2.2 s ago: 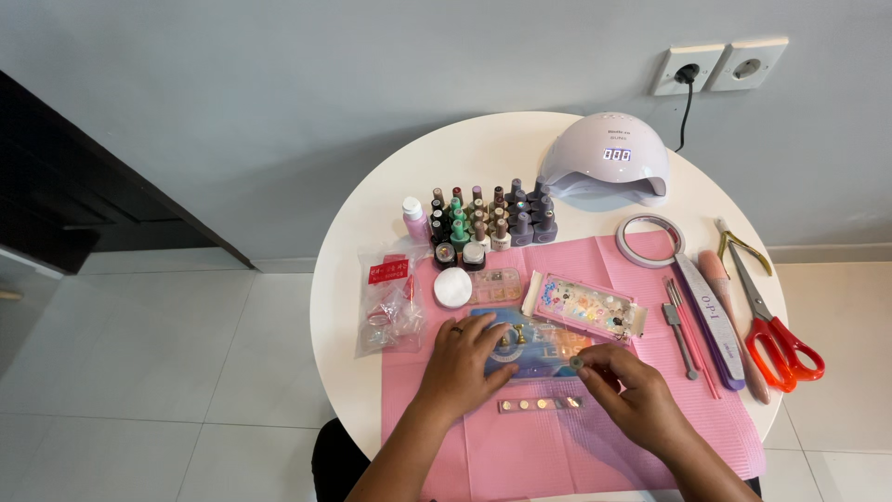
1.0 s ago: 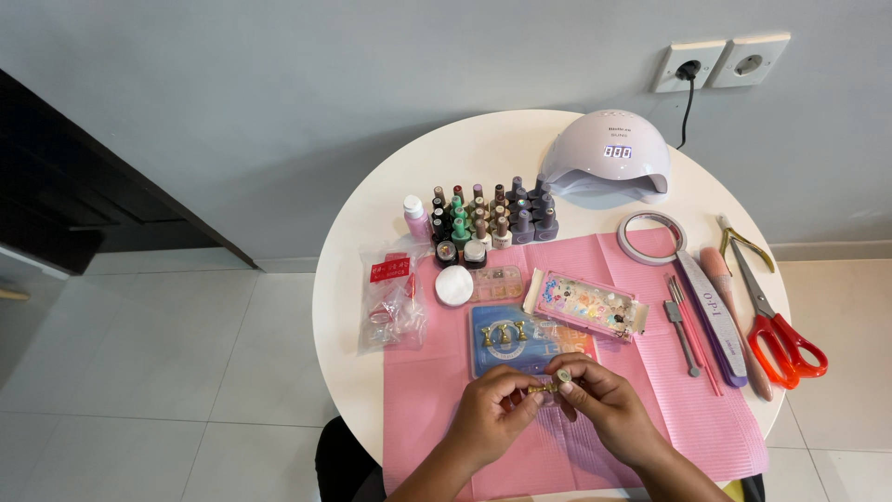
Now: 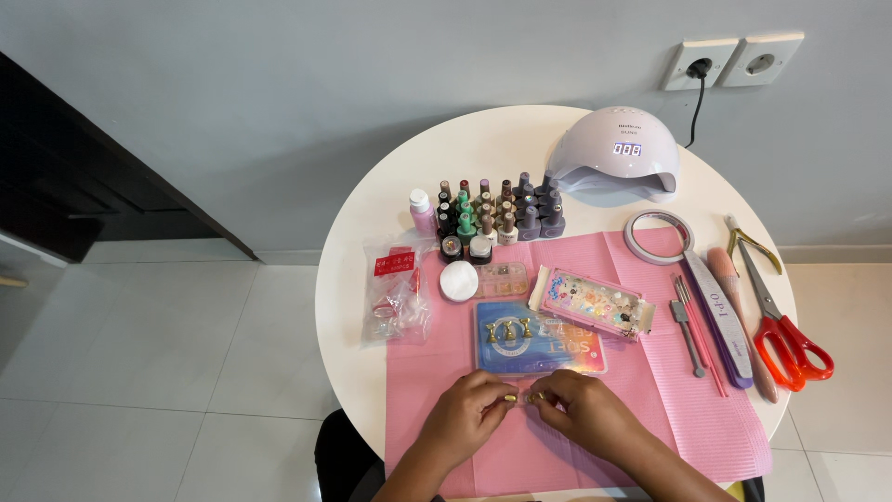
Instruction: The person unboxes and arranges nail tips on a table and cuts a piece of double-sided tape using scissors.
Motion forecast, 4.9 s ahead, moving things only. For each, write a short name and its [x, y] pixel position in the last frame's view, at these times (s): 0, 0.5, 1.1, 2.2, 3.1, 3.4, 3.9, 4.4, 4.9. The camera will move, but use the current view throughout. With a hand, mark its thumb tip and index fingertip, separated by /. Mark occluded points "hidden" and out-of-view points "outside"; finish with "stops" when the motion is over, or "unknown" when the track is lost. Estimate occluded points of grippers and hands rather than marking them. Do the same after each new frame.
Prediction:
gold nail tip stand: [527, 328] [527, 328] [527, 328] [540, 329] [552, 398] stops
gold nail tip stand: [510, 330] [510, 330] [510, 330] [510, 330] [510, 330] [510, 330] [526, 335] [559, 340] [574, 390]
left hand: [508, 402]/[518, 392] [513, 405]/[515, 389] [511, 403]/[511, 395] [515, 343]/[509, 313] [534, 403]/[527, 394] [518, 366]/[515, 350] [507, 326]/[509, 325] [553, 357]/[555, 345] [569, 399]/[572, 389]
right hand: [539, 402]/[530, 396] [532, 409]/[527, 379] [537, 404]/[535, 399] [548, 345]/[545, 347] [553, 406]/[548, 389] [564, 379]/[554, 364] [533, 348]/[528, 343] [570, 358]/[551, 348] [575, 401]/[572, 394]

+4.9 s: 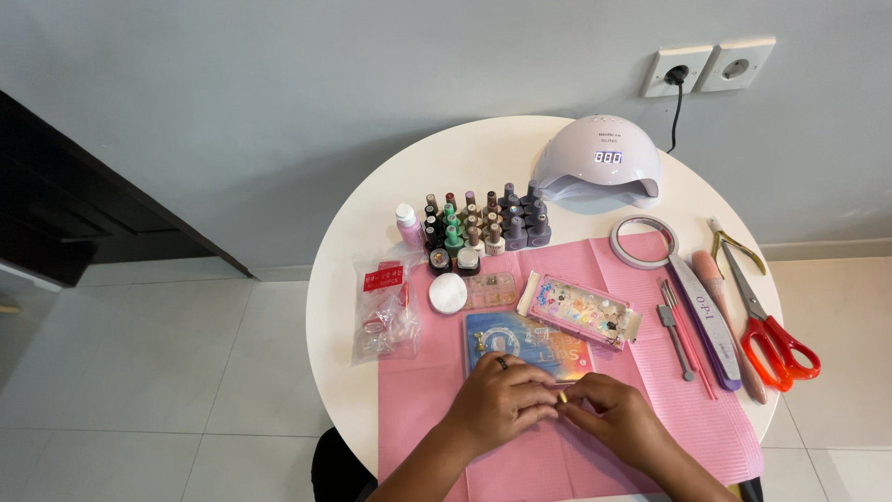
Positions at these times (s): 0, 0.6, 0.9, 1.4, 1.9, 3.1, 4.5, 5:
gold nail tip stand: [482, 343] [481, 344] [479, 343] [520, 353] [570, 364] [573, 403] stops
left hand: [555, 407]/[558, 398] [486, 364]/[480, 335] [485, 352]/[481, 328] [474, 336]/[477, 333] [563, 378]/[558, 367] [557, 403]/[559, 400] [488, 350]/[474, 296] [467, 348]/[449, 297]
right hand: [563, 409]/[561, 402] [570, 386]/[566, 378] [522, 364]/[516, 351] [522, 363]/[520, 357] [570, 379]/[563, 376] [575, 412]/[576, 403] [583, 356]/[582, 298] [591, 366]/[583, 332]

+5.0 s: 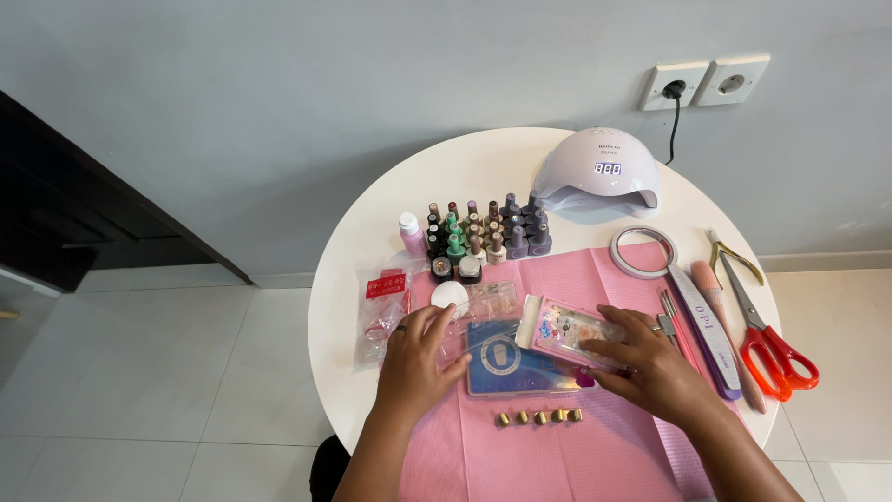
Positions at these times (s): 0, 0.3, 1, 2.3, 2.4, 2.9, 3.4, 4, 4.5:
pink nail tip box: [574, 333] [571, 340] [551, 360] [541, 351] [539, 348] [522, 332] [336, 206] [368, 217] [374, 234]
left hand: [469, 356]/[452, 305] [469, 370]/[465, 314] [485, 359]/[475, 309] [497, 347]/[496, 330] [502, 354]/[494, 327] [477, 348]/[465, 334] [292, 233]/[285, 220] [345, 237]/[341, 236] [325, 241]/[323, 240]
right hand: [591, 375]/[584, 341] [593, 381]/[583, 354] [569, 395]/[562, 346] [555, 383]/[549, 335] [554, 379]/[548, 331] [565, 353]/[567, 325] [375, 215]/[388, 182] [368, 174]/[393, 198] [382, 165]/[401, 176]

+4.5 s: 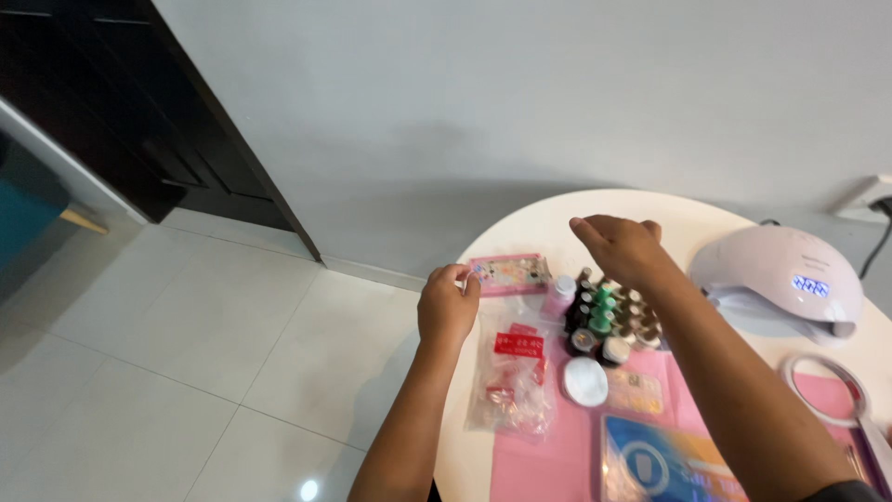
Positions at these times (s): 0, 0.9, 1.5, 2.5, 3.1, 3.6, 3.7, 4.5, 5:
blue and orange soft gel tips case: [676, 464] [677, 480] [684, 487] [762, 416] [750, 410] [747, 406] [748, 406] [757, 412] [757, 412]
left hand: [474, 278]/[467, 274] [624, 500]/[607, 489] outside/[643, 490] [709, 456]/[705, 412] [693, 444]/[691, 409] [685, 439]/[685, 402] [684, 439]/[684, 402] [684, 479]/[686, 463] outside
right hand: [571, 220]/[575, 230] outside outside [824, 446]/[823, 421] [805, 438]/[804, 414] [799, 435]/[799, 410] [799, 435]/[801, 411] outside/[773, 486] outside

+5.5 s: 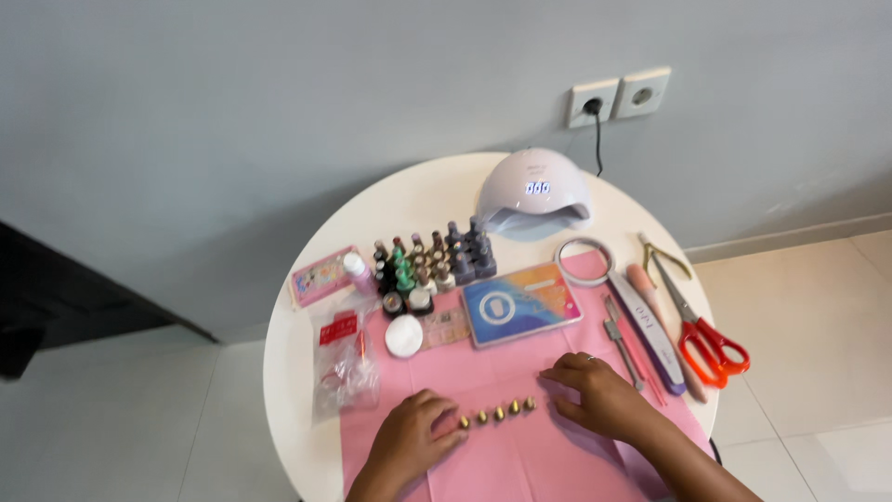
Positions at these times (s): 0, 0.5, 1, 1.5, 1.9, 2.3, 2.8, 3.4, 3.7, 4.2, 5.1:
white double-sided tape roll: [584, 259] [579, 262] [574, 242] [579, 249] [588, 245] [515, 364] [514, 380] [504, 378] [495, 382] [475, 399] [485, 442]
gray OPI nail file: [647, 325] [647, 325] [647, 325] [647, 325] [647, 325] [647, 325] [625, 313] [638, 316] [635, 331] stops
left hand: [463, 432]/[457, 414] [474, 394]/[472, 384] [473, 392]/[473, 386] [470, 418]/[470, 411] [468, 413]/[468, 406] [522, 386]/[520, 365] [533, 423]/[535, 406] [517, 420]/[523, 402] [508, 430]/[511, 409] [462, 441]/[446, 414] [509, 499]/[481, 410]
right hand: [554, 395]/[540, 376] [588, 291]/[585, 287] [588, 270]/[582, 263] [590, 276]/[589, 275] [607, 268]/[601, 269] [543, 396]/[534, 386] [640, 347]/[647, 331] [651, 347]/[661, 346] [526, 401]/[518, 394] [476, 452]/[477, 444] outside/[486, 472]

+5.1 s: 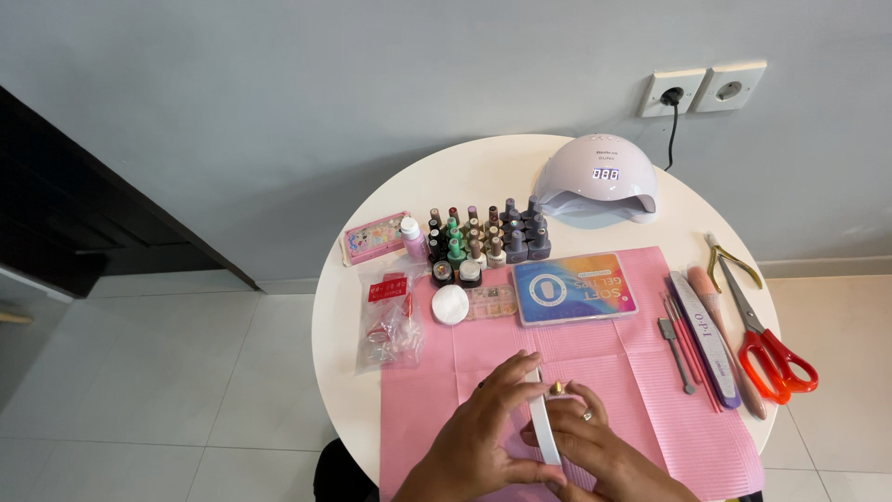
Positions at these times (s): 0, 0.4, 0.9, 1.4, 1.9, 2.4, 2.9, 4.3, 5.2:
white double-sided tape roll: [542, 416] [568, 373] [563, 375] [562, 380] [558, 380] [559, 392] [563, 402] [569, 404] [575, 385]
left hand: [558, 475]/[540, 384] [538, 402]/[538, 370] [541, 390]/[529, 371] [545, 402]/[529, 360] [536, 391]/[534, 378] [528, 392]/[532, 379] [532, 390]/[538, 382] [541, 411]/[536, 404] [531, 395]/[533, 400]
right hand: [543, 480]/[534, 446] [553, 427]/[539, 398] [553, 432]/[539, 399] [559, 438]/[546, 411] [561, 439]/[544, 416] [563, 447]/[557, 443] [580, 445]/[565, 446] [568, 458]/[559, 448] [581, 428]/[576, 419]

